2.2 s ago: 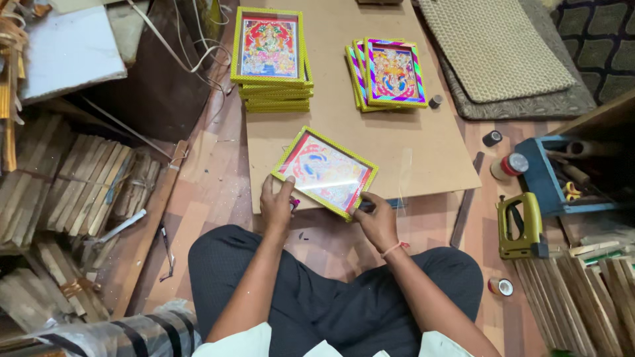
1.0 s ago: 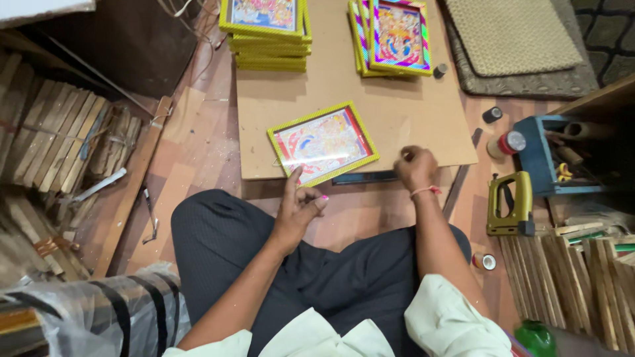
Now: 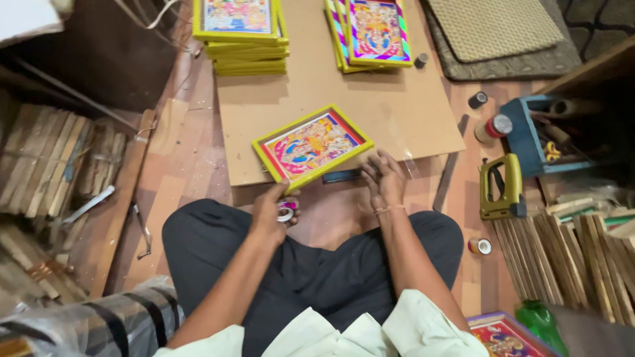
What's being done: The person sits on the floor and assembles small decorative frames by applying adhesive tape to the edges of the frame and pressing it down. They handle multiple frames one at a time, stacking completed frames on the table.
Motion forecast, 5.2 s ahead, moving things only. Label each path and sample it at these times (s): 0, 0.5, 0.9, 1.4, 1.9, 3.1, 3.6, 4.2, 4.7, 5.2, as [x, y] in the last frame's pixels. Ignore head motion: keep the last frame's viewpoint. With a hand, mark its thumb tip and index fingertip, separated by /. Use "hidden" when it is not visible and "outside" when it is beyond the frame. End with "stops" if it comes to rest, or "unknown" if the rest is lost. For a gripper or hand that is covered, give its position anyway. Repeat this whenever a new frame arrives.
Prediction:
roll of shiny pink striped tape: [287, 211] [270, 203] [268, 202] [283, 213] [296, 221] [307, 213] [291, 203] stops
left hand: [284, 181]/[294, 193] [273, 171]/[283, 185] [272, 170]/[281, 184] [288, 184]/[297, 197] [297, 199]/[301, 204] [319, 211]/[308, 203] [306, 198]/[290, 211] [305, 199]/[293, 200] stops
right hand: [383, 155]/[380, 147] [365, 137]/[362, 120] [368, 134]/[361, 121] [373, 135]/[368, 126] [391, 152]/[381, 151] [325, 206]/[322, 208] [377, 143]/[376, 143] [372, 149]/[373, 151] [372, 148]/[376, 146] [373, 145]/[375, 141]

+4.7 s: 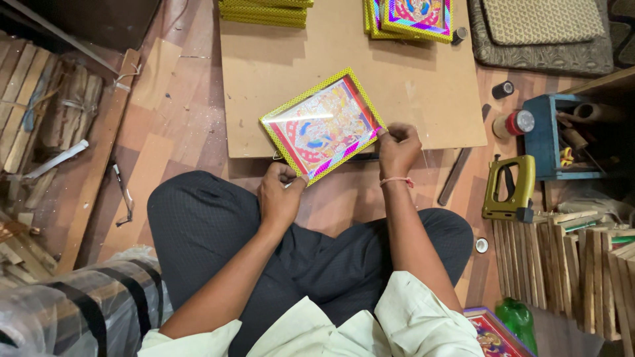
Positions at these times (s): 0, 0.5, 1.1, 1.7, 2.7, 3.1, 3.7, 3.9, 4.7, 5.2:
left hand: [305, 178]/[293, 176] [305, 177]/[296, 175] [304, 178]/[297, 176] [303, 178]/[296, 175] [302, 156]/[294, 156] [298, 153]/[292, 152] [298, 160]/[297, 161] [298, 162]/[298, 162] [296, 161]/[300, 163] [292, 152]/[297, 155]
right hand: [382, 128]/[387, 127] [384, 125]/[387, 121] [384, 125]/[386, 121] [381, 124]/[391, 121] [410, 130]/[426, 129] [401, 131]/[405, 121] [314, 173]/[312, 148] stops

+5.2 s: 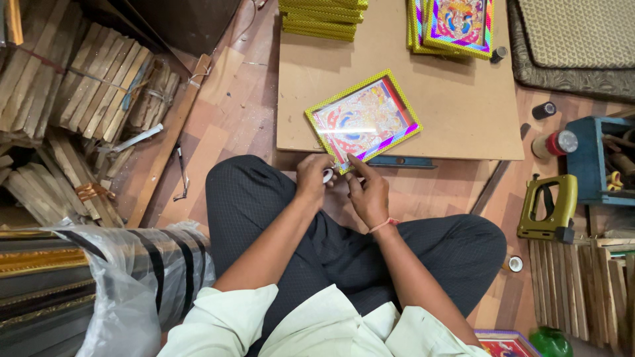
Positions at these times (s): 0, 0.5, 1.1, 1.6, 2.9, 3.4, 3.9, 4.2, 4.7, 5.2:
yellow-edged picture frame: [363, 120] [363, 124] [346, 126] [347, 122] stops
roll of shiny pink striped tape: [327, 176] [331, 180] [335, 184] [347, 175] [327, 180] stops
left hand: [329, 153]/[333, 156] [317, 98]/[298, 94] [341, 159]/[336, 164] [354, 184]/[340, 146] [345, 177]/[329, 190] [344, 178]/[330, 180] stops
right hand: [348, 175]/[350, 153] [417, 150]/[439, 144] [382, 134]/[388, 121] [370, 174]/[364, 167] [397, 151]/[397, 149] [398, 154]/[399, 152] [397, 153]/[398, 152] [395, 151]/[404, 143] [398, 148]/[400, 144] [392, 152]/[409, 148]

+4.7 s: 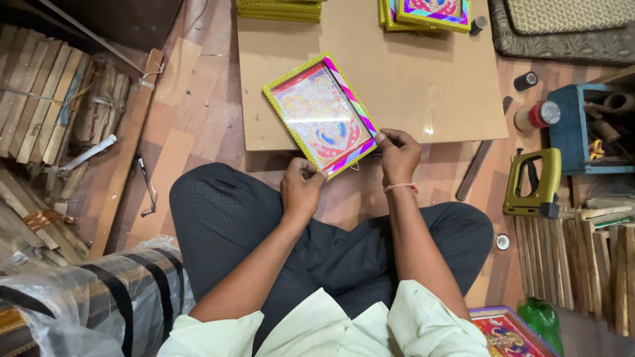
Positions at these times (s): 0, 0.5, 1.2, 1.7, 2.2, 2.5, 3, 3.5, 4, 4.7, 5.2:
yellow-edged picture frame: [321, 116] [321, 116] [321, 116] [321, 116] [321, 116] [321, 116] [321, 116] [337, 112] stops
roll of shiny pink striped tape: [310, 175] [310, 173] hidden hidden [320, 177] [319, 178] [311, 178] [291, 134] [320, 177] [328, 185] [312, 170]
left hand: [325, 173]/[313, 170] [325, 171]/[313, 171] [326, 156]/[313, 156] [327, 156]/[313, 143] [325, 163]/[319, 160] [322, 164]/[321, 160] [315, 155]/[319, 162] [292, 106]/[270, 104] [322, 175]/[304, 144] [344, 193]/[330, 148] [329, 172]/[316, 176]
right hand: [379, 135]/[381, 130] [373, 139]/[391, 133] [411, 125]/[431, 127] [365, 146]/[371, 136] [337, 171]/[339, 155] [337, 172]/[338, 156] [416, 132]/[424, 123] [354, 161]/[365, 147] [386, 128]/[394, 112] [350, 179]/[344, 175] [357, 154]/[359, 150]

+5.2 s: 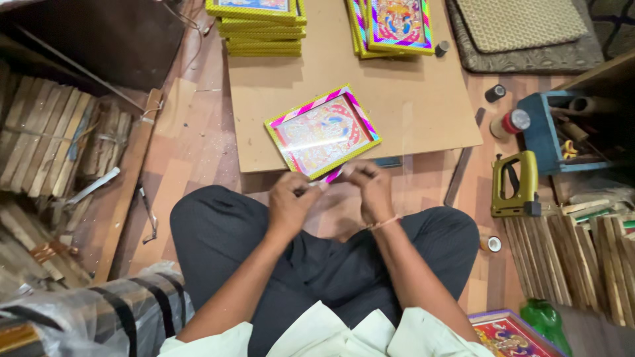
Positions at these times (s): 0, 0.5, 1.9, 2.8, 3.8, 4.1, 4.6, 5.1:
roll of shiny pink striped tape: [306, 188] [288, 183] [287, 185] [290, 186] [294, 179] [294, 177] hidden hidden
left hand: [321, 189]/[309, 194] [304, 179]/[291, 193] [303, 180]/[289, 180] [307, 182]/[293, 180] [308, 176]/[294, 175] [307, 175]/[294, 173] [308, 177]/[300, 176] [307, 177]/[304, 179]
right hand: [347, 171]/[348, 167] [381, 142]/[380, 143] [377, 142]/[387, 137] [385, 140]/[385, 138] [383, 142]/[407, 141] [399, 147]/[418, 144] [324, 178]/[325, 162] [320, 183]/[321, 167]

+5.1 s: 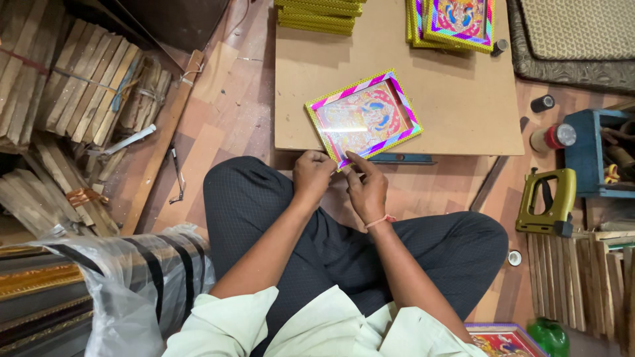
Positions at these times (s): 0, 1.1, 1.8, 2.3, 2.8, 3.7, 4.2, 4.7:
yellow-edged picture frame: [363, 119] [360, 122] [348, 117] [353, 121] [353, 121] [347, 119] stops
roll of shiny pink striped tape: hidden hidden hidden [308, 168] [321, 169] [338, 176] [349, 180] [347, 180]
left hand: [334, 162]/[330, 163] [321, 88]/[306, 92] [325, 157]/[318, 158] [309, 150]/[303, 140] [321, 153]/[317, 140] [337, 173]/[329, 154] [361, 187]/[355, 148] [363, 186]/[353, 161]
right hand: [346, 169]/[349, 153] [371, 156]/[399, 144] [376, 147]/[383, 134] [407, 169]/[403, 170] [445, 179]/[445, 176] [395, 137]/[402, 131] [368, 178]/[357, 168] [366, 177]/[362, 175]

